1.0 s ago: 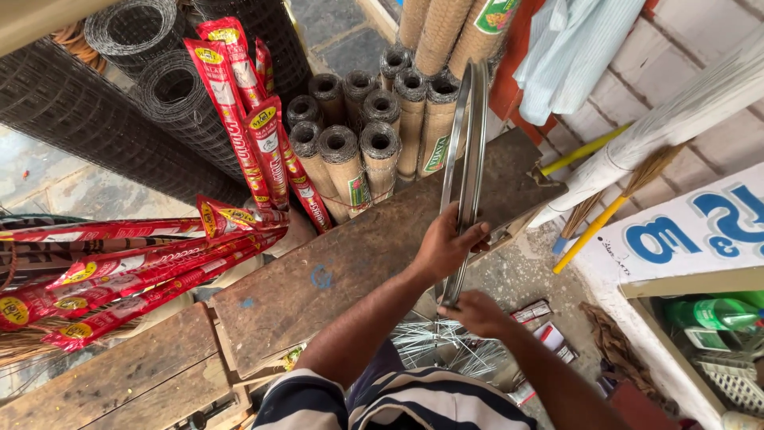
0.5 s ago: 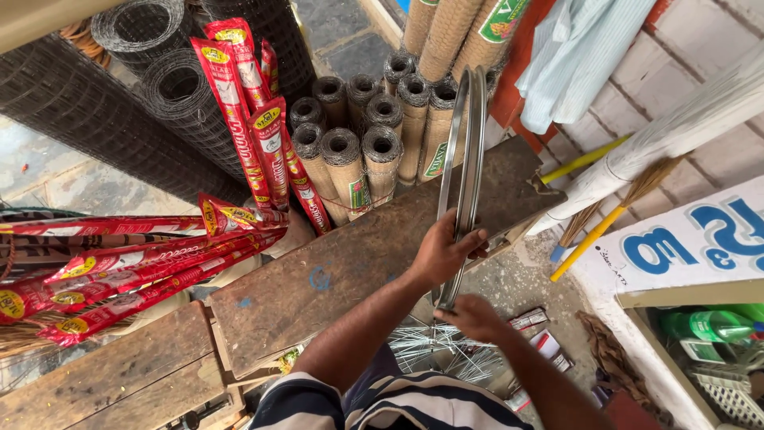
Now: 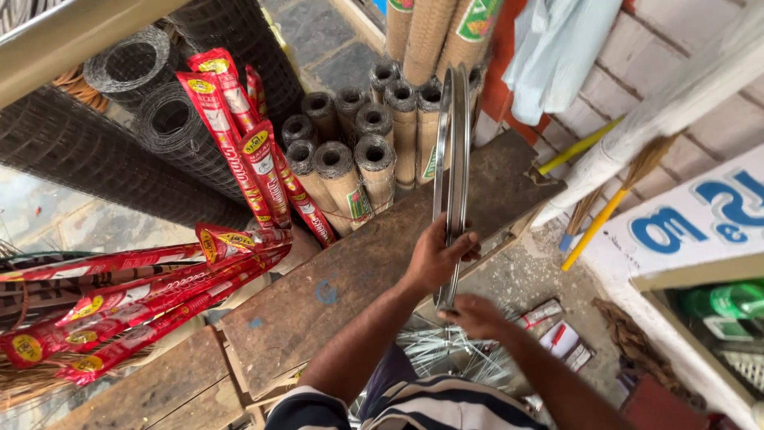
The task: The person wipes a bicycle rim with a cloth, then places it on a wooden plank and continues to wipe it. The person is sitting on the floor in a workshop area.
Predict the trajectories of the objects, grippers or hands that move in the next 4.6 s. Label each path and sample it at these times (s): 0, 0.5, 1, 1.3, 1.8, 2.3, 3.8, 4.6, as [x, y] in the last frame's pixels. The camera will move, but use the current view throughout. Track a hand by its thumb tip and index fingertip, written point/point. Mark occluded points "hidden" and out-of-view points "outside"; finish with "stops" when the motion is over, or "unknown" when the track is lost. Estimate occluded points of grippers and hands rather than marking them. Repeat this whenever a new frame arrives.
silver metal bicycle rim: [452, 186] [455, 175] [473, 198] [487, 195] [471, 272] [455, 252] [493, 247] [483, 200]
left hand: [471, 234]/[468, 232] [463, 247]/[451, 245] [434, 291]/[428, 282] [376, 250]/[357, 234] [411, 216]/[404, 196] [388, 197]/[379, 196] [445, 317]/[450, 298] [508, 221]/[499, 221]
right hand: [439, 315]/[452, 317] [433, 314]/[442, 310] [470, 230]/[463, 197] [540, 177]/[545, 168] [558, 319]/[548, 325] [532, 300]/[532, 313] [587, 275]/[577, 280] [443, 312]/[449, 317]

